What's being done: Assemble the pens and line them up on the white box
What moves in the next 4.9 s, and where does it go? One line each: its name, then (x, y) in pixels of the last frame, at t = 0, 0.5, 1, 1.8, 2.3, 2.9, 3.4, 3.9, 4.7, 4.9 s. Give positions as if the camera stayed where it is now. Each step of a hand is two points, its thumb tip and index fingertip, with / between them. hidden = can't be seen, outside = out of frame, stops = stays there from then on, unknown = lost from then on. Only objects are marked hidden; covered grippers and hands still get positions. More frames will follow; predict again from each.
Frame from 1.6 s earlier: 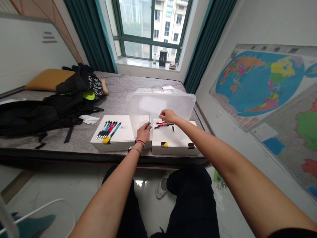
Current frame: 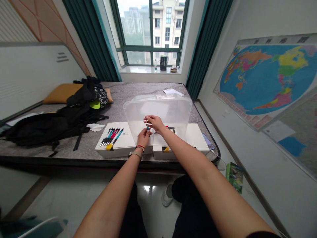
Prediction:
black pen grip section: (173, 132) (173, 132) (173, 132) (173, 132) (173, 132) (171, 132) (150, 114) (146, 116) (150, 124) (154, 125)
right hand: (146, 117)/(146, 118) (147, 116)/(148, 118) (148, 117)/(149, 118) (147, 123)/(147, 122) (164, 127)/(164, 124) (171, 132)/(169, 130) (150, 114)/(151, 113) (147, 116)/(148, 115) (150, 125)/(151, 123) (154, 126)/(154, 124)

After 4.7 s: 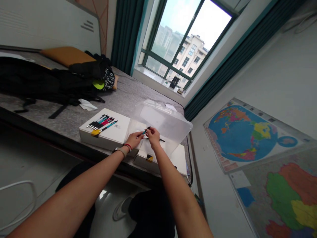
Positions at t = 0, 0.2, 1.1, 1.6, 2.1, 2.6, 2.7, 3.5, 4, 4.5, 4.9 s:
teal pen barrel: (144, 133) (146, 135) (148, 138) (147, 139) (147, 138) (147, 138) (147, 138) (149, 139) (147, 140) (149, 139) (141, 129)
black pen grip section: (148, 129) (151, 132) (153, 138) (152, 138) (154, 137) (154, 138) (154, 138) (155, 138) (153, 139) (155, 137) (142, 123)
left hand: (144, 135)/(146, 133) (145, 137)/(147, 135) (149, 141)/(147, 138) (149, 142)/(147, 139) (149, 141)/(146, 139) (149, 141)/(146, 138) (150, 141)/(147, 139) (149, 142)/(147, 140) (149, 143)/(147, 139) (149, 140)/(147, 141) (143, 131)/(142, 134)
right hand: (147, 129)/(148, 128) (150, 132)/(150, 130) (151, 136)/(152, 137) (152, 137)/(152, 135) (151, 137)/(150, 137) (150, 137)/(150, 137) (151, 137)/(151, 139) (154, 136)/(153, 139) (152, 137)/(153, 139) (155, 137)/(154, 136) (155, 136)/(154, 136)

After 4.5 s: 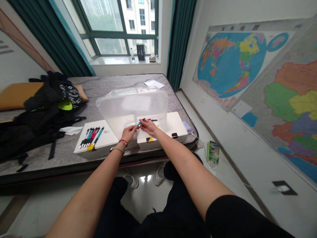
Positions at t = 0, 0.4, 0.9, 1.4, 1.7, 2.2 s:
teal pen barrel: (138, 125) (125, 121) (127, 125) (132, 146) (133, 149) (133, 135)
black pen grip section: (141, 121) (122, 116) (130, 119) (131, 140) (132, 143) (131, 130)
left hand: (138, 126)/(139, 128) (128, 122)/(129, 125) (128, 126)/(129, 124) (134, 149)/(138, 147) (135, 151)/(138, 148) (137, 138)/(138, 136)
right hand: (141, 121)/(141, 121) (141, 120)/(142, 120) (138, 114)/(138, 115) (130, 127)/(128, 127) (129, 126)/(126, 127) (149, 117)/(145, 118)

